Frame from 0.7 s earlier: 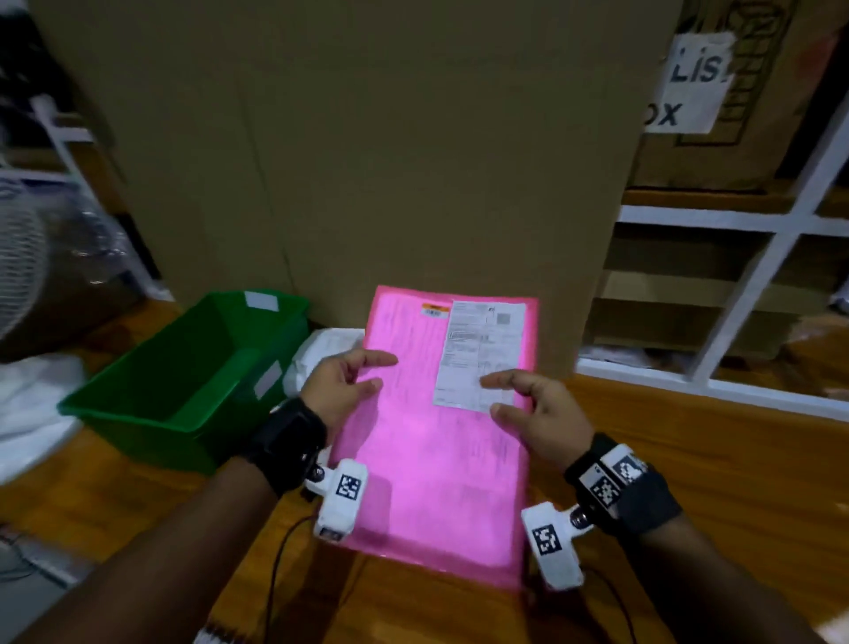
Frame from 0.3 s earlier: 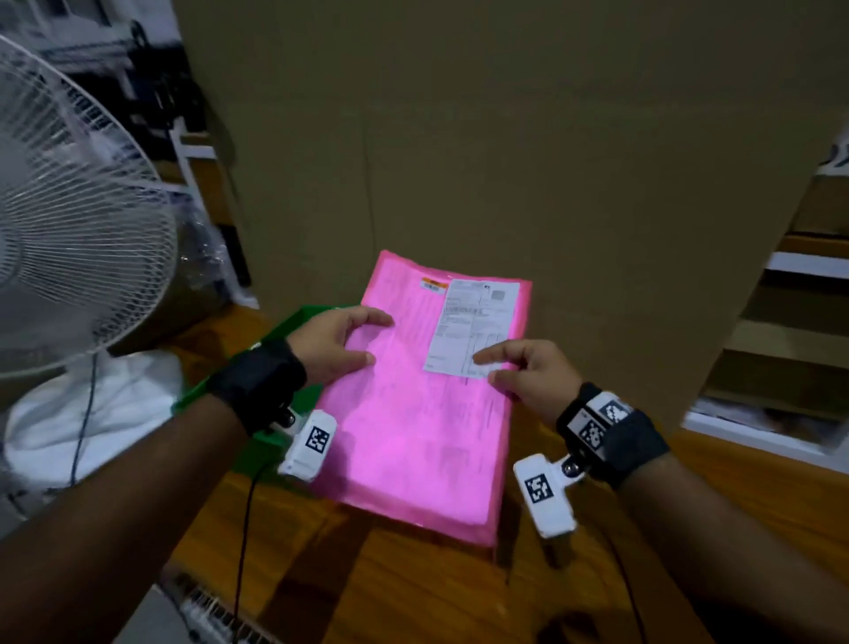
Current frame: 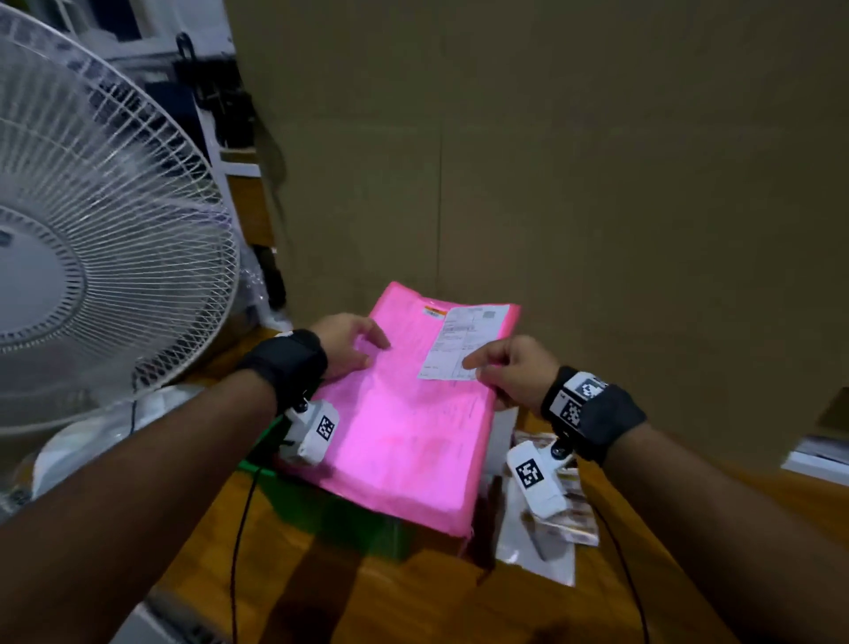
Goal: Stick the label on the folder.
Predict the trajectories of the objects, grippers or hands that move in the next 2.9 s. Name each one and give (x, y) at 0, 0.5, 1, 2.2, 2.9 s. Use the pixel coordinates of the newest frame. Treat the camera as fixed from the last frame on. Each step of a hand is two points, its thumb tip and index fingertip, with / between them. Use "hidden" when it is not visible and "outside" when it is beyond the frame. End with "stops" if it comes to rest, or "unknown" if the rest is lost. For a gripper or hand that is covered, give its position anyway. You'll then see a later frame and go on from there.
pink folder with white label: (405, 409) (381, 399) (381, 419) (371, 418) (375, 410)
left hand: (370, 358)/(387, 341) (333, 341)/(363, 343) (334, 368)/(355, 363) (340, 368)/(344, 355) (326, 433)/(326, 424)
right hand: (490, 376)/(470, 370) (442, 382)/(422, 378) (433, 375)/(431, 387) (404, 418)/(405, 404) (383, 493)/(386, 471)

